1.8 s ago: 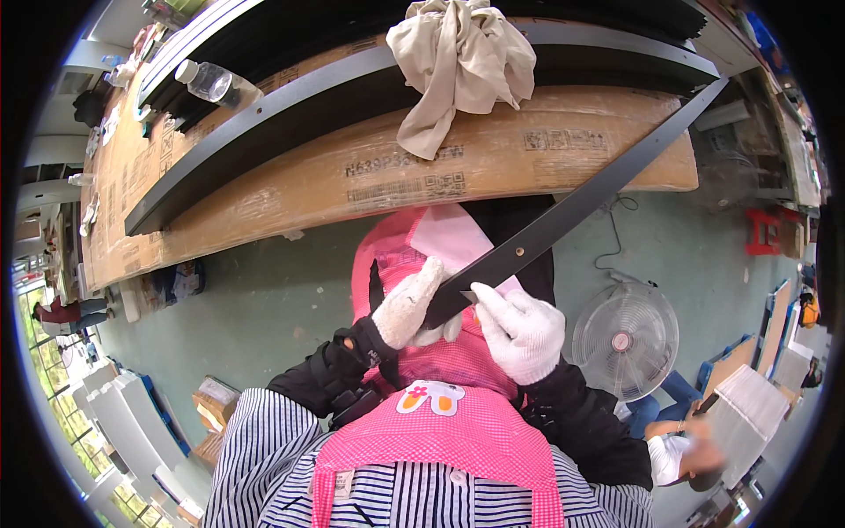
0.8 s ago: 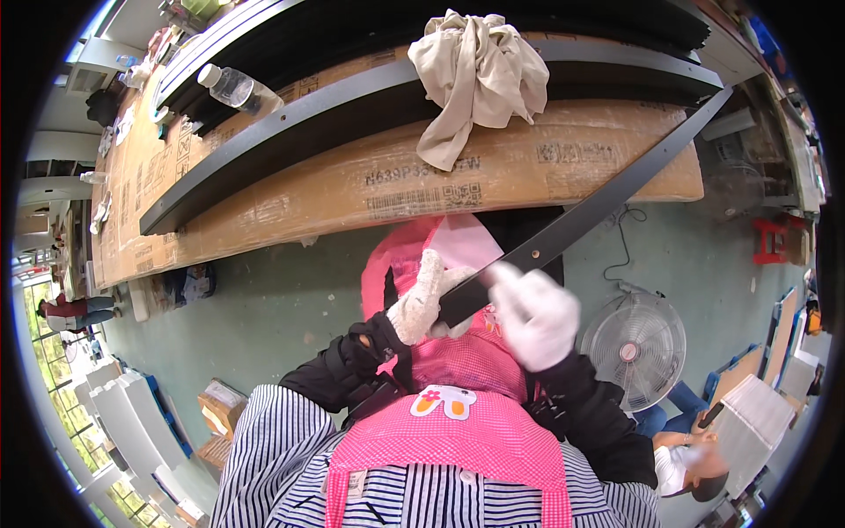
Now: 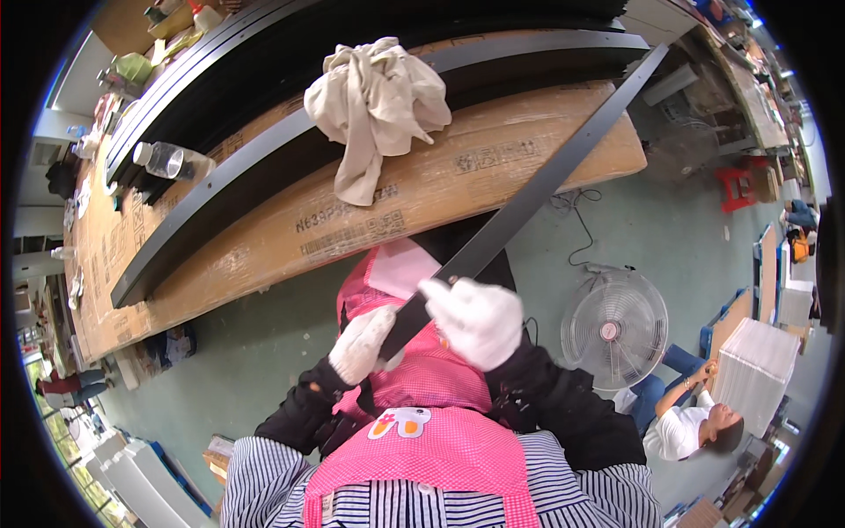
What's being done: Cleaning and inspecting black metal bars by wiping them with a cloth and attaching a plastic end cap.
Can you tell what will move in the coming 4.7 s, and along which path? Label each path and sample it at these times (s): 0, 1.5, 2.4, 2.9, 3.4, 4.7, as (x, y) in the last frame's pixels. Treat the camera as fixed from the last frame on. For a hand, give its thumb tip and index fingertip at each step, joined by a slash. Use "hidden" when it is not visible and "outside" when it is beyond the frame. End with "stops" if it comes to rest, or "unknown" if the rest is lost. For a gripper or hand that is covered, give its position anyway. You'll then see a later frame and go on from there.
long flat black bar: (512, 218) (491, 208) (510, 245) (513, 254) (508, 252) (496, 269)
left hand: (392, 308)/(402, 339) (301, 378)/(304, 381) (397, 326)/(445, 347) (383, 295)/(452, 334) (378, 281)/(448, 341) (362, 316)/(437, 353)
right hand: (438, 305)/(428, 290) (612, 134)/(610, 131) (564, 216)/(560, 201) (439, 343)/(432, 324) (441, 345)/(430, 329) (531, 237)/(531, 219)

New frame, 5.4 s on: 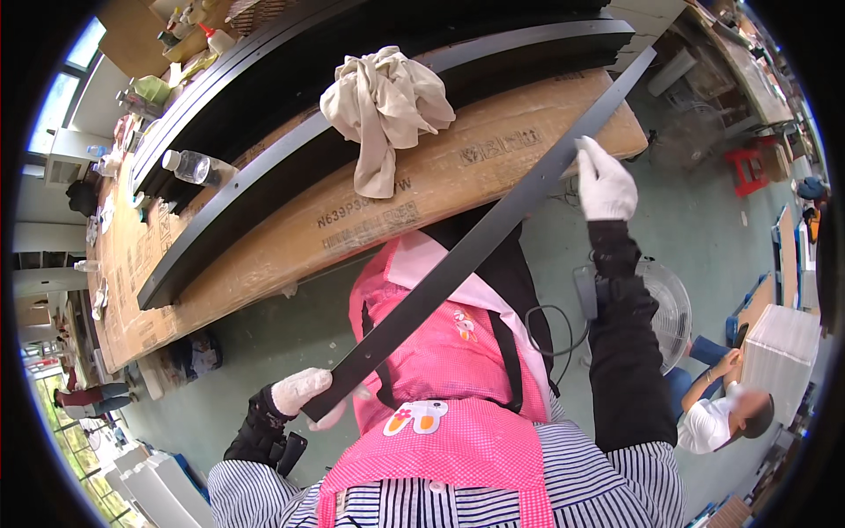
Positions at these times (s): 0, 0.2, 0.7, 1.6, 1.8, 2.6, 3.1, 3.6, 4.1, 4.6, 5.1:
long flat black bar: (483, 239) (482, 236) (480, 228) (511, 219) (514, 220) (513, 220) (513, 218) (490, 236) (472, 243) (479, 244) (461, 259)
small metal scraper blade: (578, 143) hidden hidden (497, 248) (496, 250) (505, 248) (506, 242) (537, 188) (534, 178) (532, 169) (530, 160)
left hand: (326, 374)/(365, 396) (314, 387)/(348, 411) (327, 375)/(328, 376) (449, 304)/(445, 326) (450, 304)/(445, 327) (449, 304)/(445, 326) (448, 303)/(445, 326) (408, 338)/(402, 360) (381, 354)/(374, 373) (381, 355)/(370, 372) (387, 343)/(381, 359)
right hand: (582, 152)/(584, 140) (407, 345)/(404, 336) (568, 134)/(571, 121) (509, 252)/(500, 239) (508, 254)/(501, 240) (515, 255)/(510, 240) (519, 250)/(514, 234) (545, 194)/(541, 182) (489, 245)/(480, 236) (430, 311)/(413, 300) (537, 166)/(533, 152)

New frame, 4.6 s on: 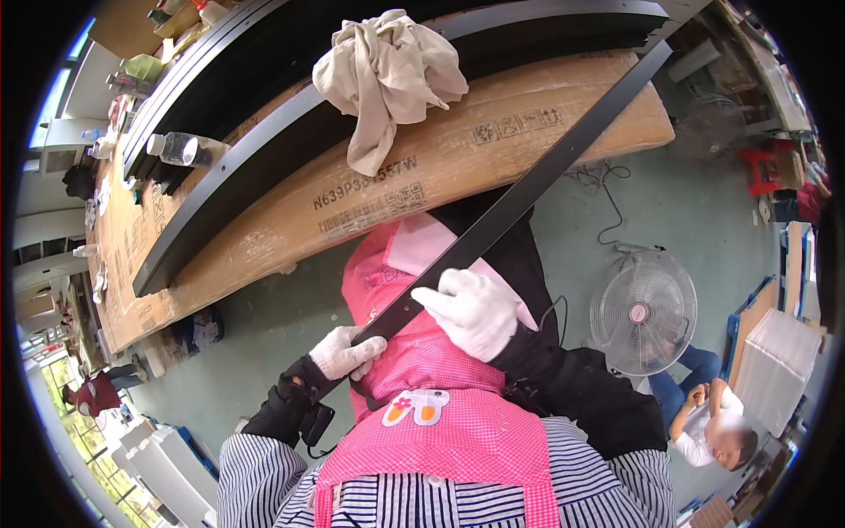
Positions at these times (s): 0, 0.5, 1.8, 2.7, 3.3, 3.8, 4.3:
long flat black bar: (491, 228) (472, 244) (474, 241) (401, 300) (373, 324) (374, 314) (355, 317)
small metal scraper blade: (556, 153) (554, 143) (407, 307) hidden hidden (628, 109) (622, 107)
left hand: (382, 342)/(371, 359) (389, 331)/(382, 346) (397, 352)/(390, 337) (370, 345)/(375, 311) (346, 365)/(349, 337) (340, 362)/(343, 333) (328, 364)/(328, 333)
right hand: (436, 303)/(419, 292) (561, 150)/(558, 134) (429, 314)/(419, 304) (472, 254)/(466, 240) (532, 194)/(531, 188) (628, 117)/(630, 106) (620, 117)/(621, 111)

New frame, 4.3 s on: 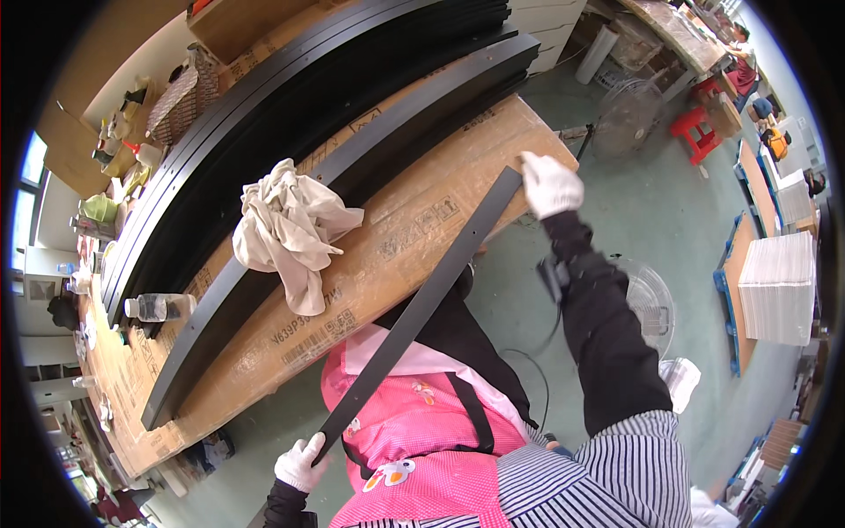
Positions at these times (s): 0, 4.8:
long flat black bar: (339, 420) (330, 464)
left hand: (328, 463)/(320, 438) (382, 413)/(360, 396)

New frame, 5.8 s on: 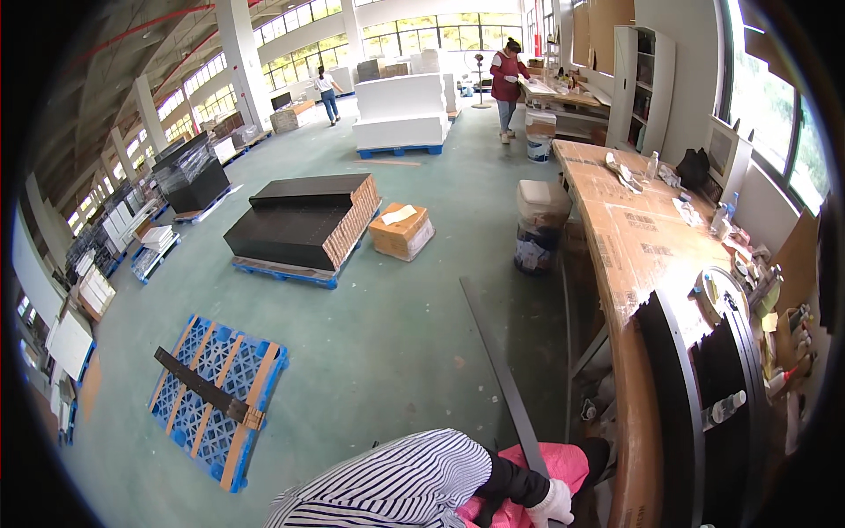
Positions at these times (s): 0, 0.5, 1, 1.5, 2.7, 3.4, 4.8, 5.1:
long flat black bar: (528, 442) (536, 479) (529, 487) (522, 471) (539, 474) outside stops
small blue block: hidden hidden hidden (705, 503) hidden hidden outside outside
left hand: outside/(557, 523) outside outside outside outside outside stops

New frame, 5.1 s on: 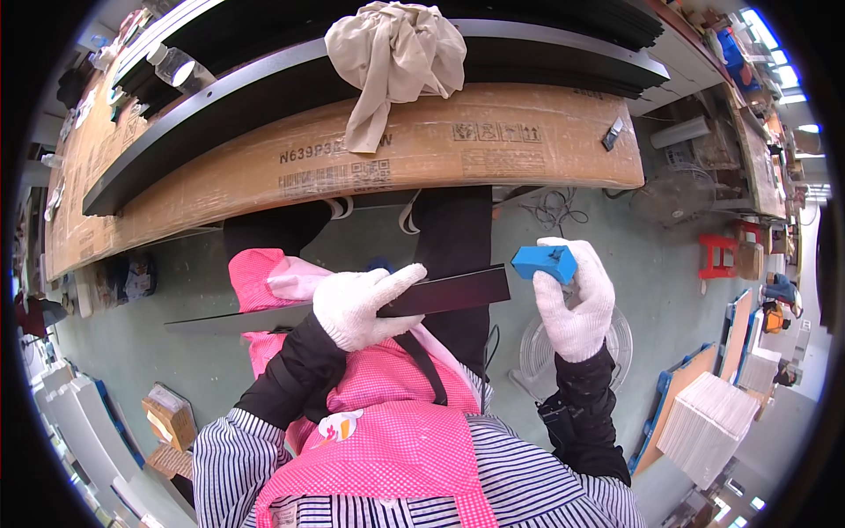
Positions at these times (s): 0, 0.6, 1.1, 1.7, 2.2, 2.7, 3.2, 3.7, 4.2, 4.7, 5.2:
small blue block: (544, 263) (549, 300) (537, 307) (533, 305) (541, 305) (542, 290) (529, 294) (519, 291) (526, 288) (545, 289) (551, 255)
left hand: (411, 318)/(418, 268) (414, 316)/(420, 271) (412, 318)/(417, 272) (406, 315)/(417, 271) (406, 312)/(418, 270) (417, 310)/(419, 262) (417, 310)/(418, 262) (411, 308)/(416, 263) (411, 315)/(419, 272) (418, 311)/(421, 268) (415, 302)/(403, 228)
right hand: (533, 275)/(541, 245) (540, 311)/(552, 281) (531, 314)/(544, 284) (533, 308)/(543, 282) (531, 310)/(548, 282) (535, 304)/(545, 264) (523, 306)/(531, 260) (519, 300)/(530, 260) (530, 298)/(537, 265) (535, 300)/(545, 260) (545, 269)/(552, 231)

